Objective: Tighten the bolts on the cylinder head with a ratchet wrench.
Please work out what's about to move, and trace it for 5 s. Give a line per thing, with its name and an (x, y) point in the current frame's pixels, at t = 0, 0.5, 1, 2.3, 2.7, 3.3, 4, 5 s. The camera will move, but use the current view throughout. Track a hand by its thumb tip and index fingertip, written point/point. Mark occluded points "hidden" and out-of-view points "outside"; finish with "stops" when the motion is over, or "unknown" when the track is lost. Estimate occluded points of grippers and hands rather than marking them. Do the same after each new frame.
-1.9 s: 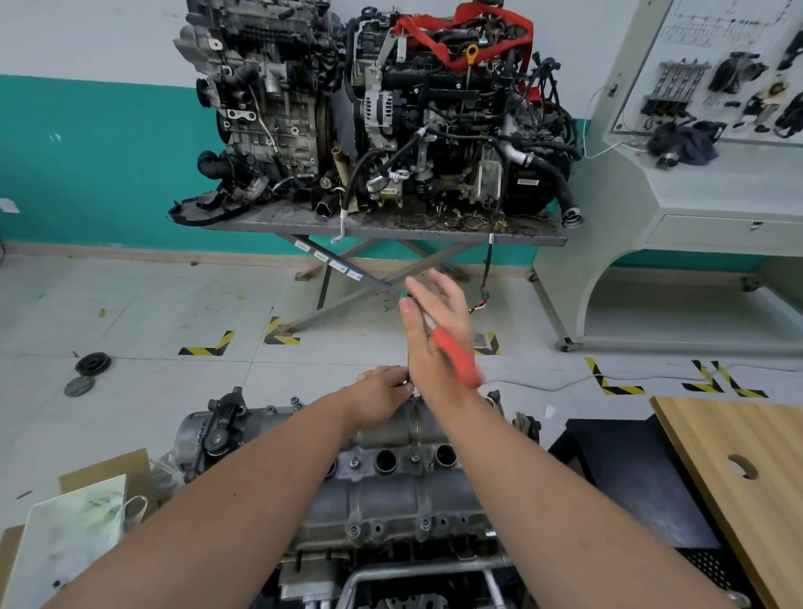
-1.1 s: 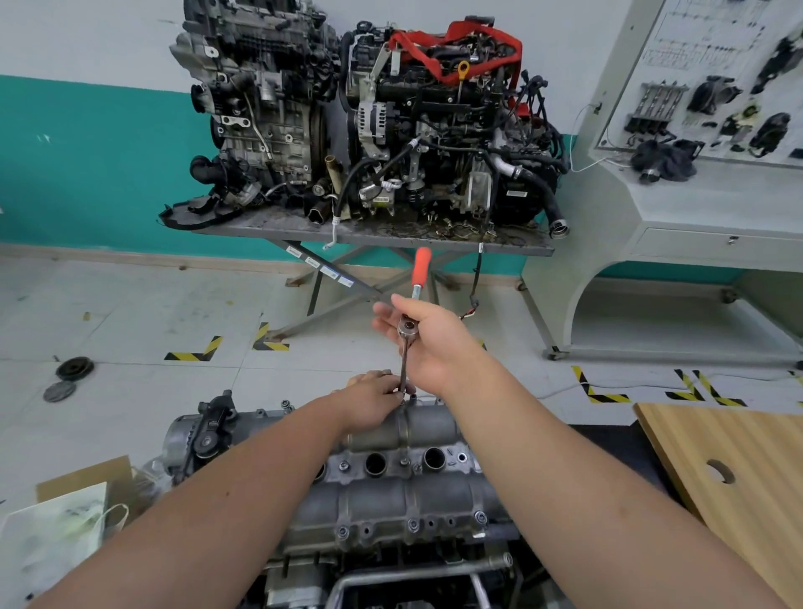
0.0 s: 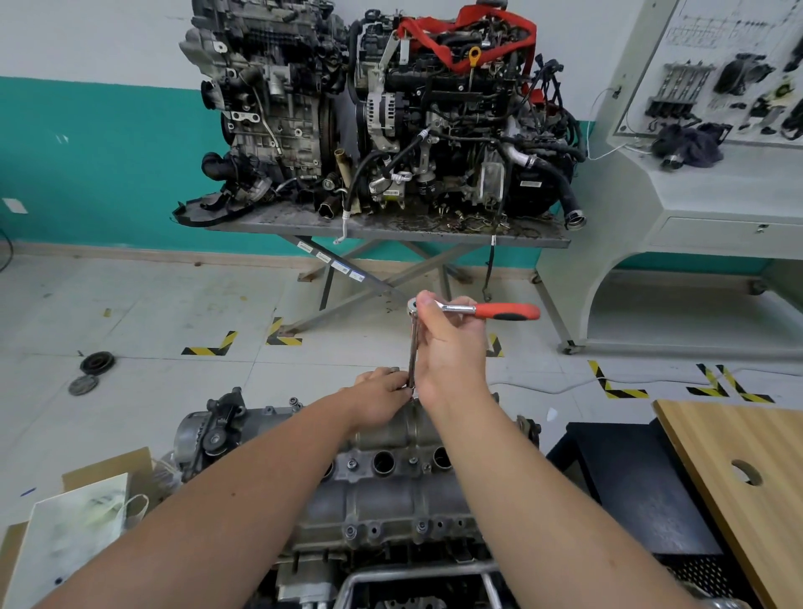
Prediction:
red-handled ratchet wrench with extension bar: (467, 310) (381, 302) (420, 277) (391, 278) (373, 298) (369, 295) (352, 323) (358, 313)
left hand: (408, 387)/(418, 391) (409, 390)/(424, 392) (409, 387)/(427, 393) (406, 383)/(421, 386) (408, 381)/(421, 381) (398, 345)/(406, 344) (356, 294)/(390, 302) (371, 289)/(398, 303)
right hand: (414, 299)/(442, 307) (398, 321)/(387, 329) (410, 288)/(406, 296) (391, 275)/(403, 292) (372, 296)/(398, 311) (370, 291)/(384, 315) (392, 319)/(371, 322) (403, 327)/(378, 320)

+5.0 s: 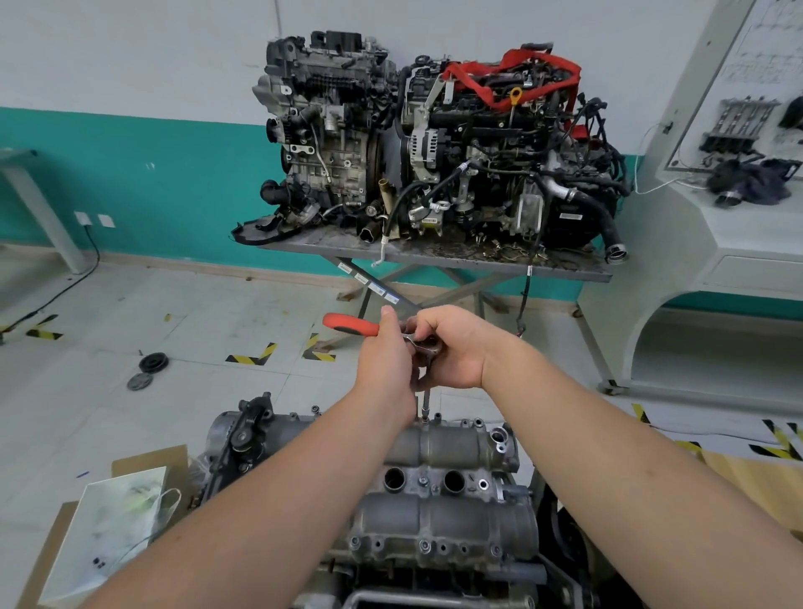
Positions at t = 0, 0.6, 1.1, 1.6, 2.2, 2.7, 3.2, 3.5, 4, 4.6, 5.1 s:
red-handled ratchet wrench with extension bar: (378, 330) (453, 313) (442, 314) (465, 378) (382, 326) (412, 311) (478, 347) (466, 365) (381, 330) (411, 313) (469, 370)
left hand: (392, 309)/(416, 324) (457, 315)/(453, 343) (435, 322)/(452, 328) (482, 362)/(439, 359) (411, 309)/(432, 329) (425, 322)/(434, 334) (476, 348)/(447, 349) (476, 353)/(433, 356) (397, 315)/(438, 329) (425, 330)/(438, 335) (476, 357)/(444, 356)
right hand: (417, 346)/(394, 338) (419, 377)/(421, 357) (423, 475)/(448, 418) (413, 479)/(448, 410) stops

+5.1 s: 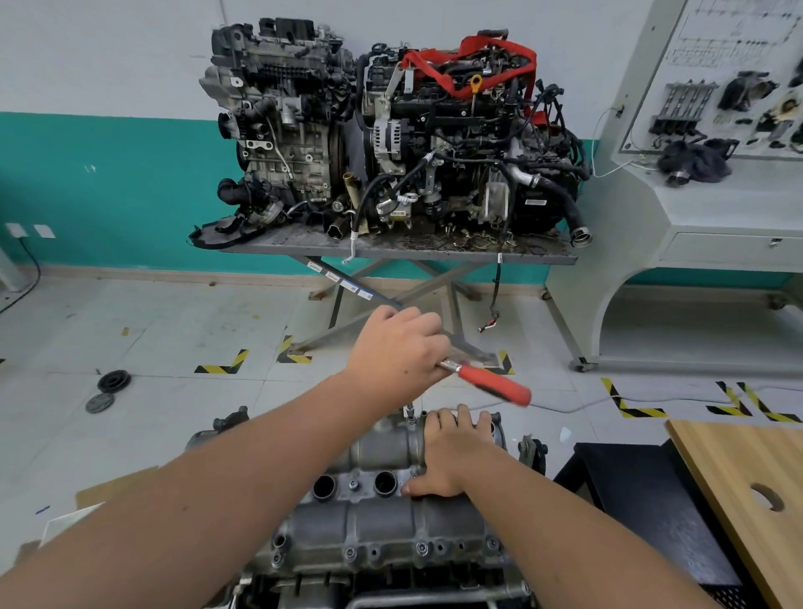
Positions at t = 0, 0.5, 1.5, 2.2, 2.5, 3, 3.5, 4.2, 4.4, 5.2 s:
red-handled ratchet wrench with extension bar: (454, 368) (365, 347) (435, 386) (373, 333) (373, 325) (461, 342) (382, 374) (390, 313) (430, 316) (372, 327)
left hand: (460, 354)/(427, 355) (378, 303)/(418, 310) (461, 363)/(422, 355) (403, 318)/(416, 334) (408, 325)/(409, 337) (456, 342)/(430, 345) (397, 330)/(418, 317) (404, 311)/(410, 327) (427, 322)/(425, 341) (394, 313)/(414, 335)

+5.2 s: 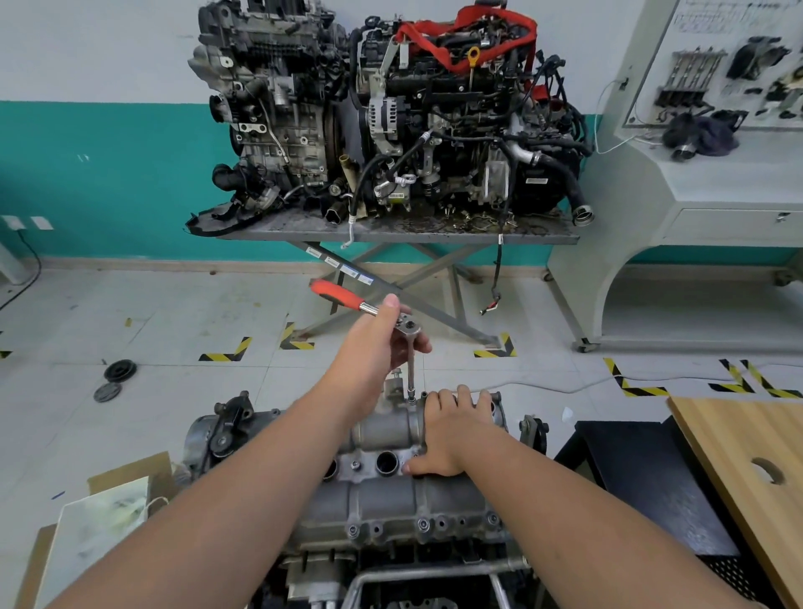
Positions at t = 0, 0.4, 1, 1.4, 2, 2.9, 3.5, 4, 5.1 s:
red-handled ratchet wrench with extension bar: (369, 309) (390, 294) (394, 365) (362, 316) (427, 297) (350, 324) (394, 294) (427, 381) (412, 292)
left hand: (391, 294)/(412, 315) (403, 302)/(407, 316) (416, 329)/(425, 307) (387, 303)/(420, 326) (423, 302)/(423, 326) (372, 306)/(398, 319) (402, 304)/(412, 312) (455, 353)/(423, 354) (415, 308)/(421, 320)

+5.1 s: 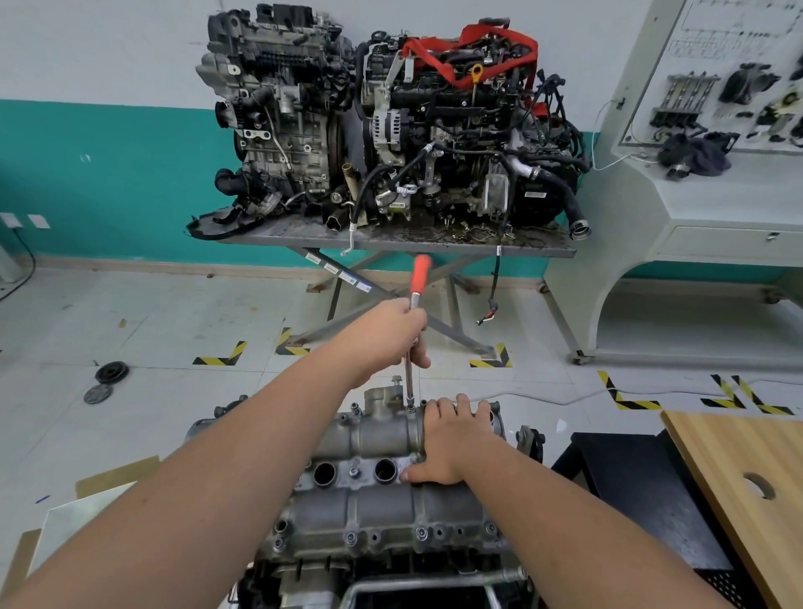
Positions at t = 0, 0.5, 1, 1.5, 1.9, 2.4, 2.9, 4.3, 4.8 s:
red-handled ratchet wrench with extension bar: (415, 300) (425, 384) (369, 310) (439, 309) (397, 379) (367, 314) (396, 301) (387, 304) (421, 304)
left hand: (418, 316)/(423, 328) (455, 362)/(443, 328) (385, 304)/(405, 323) (432, 315)/(417, 333) (418, 345)/(427, 335) (391, 306)/(406, 322) (403, 310)/(423, 320) (406, 307)/(418, 322) (420, 316)/(432, 334)

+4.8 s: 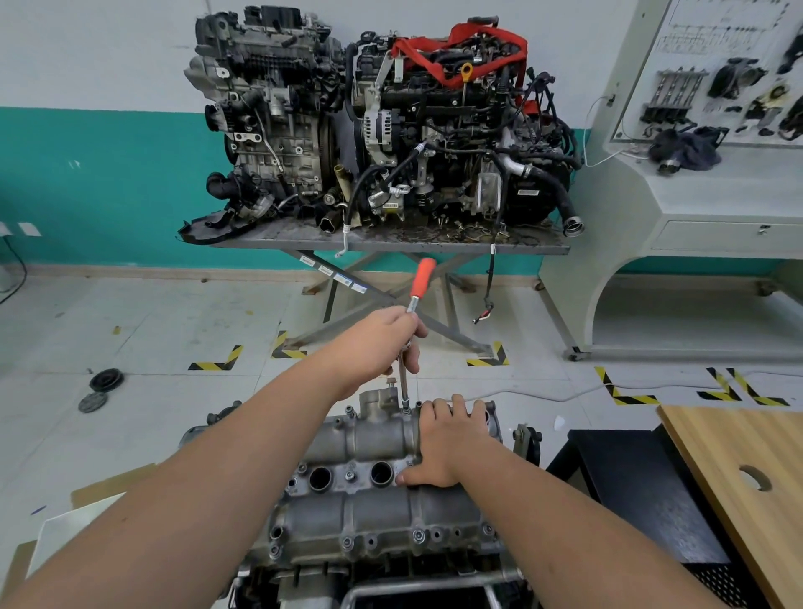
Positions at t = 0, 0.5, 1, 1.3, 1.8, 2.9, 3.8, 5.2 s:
red-handled ratchet wrench with extension bar: (413, 305) (432, 387) (358, 316) (400, 303) (446, 329) (364, 315) (401, 384) (430, 371)
left hand: (412, 318)/(425, 336) (457, 365)/(422, 360) (378, 307)/(399, 325) (412, 309)/(418, 328) (437, 332)/(419, 347) (387, 309)/(402, 323) (428, 354)/(426, 335) (440, 353)/(406, 342)

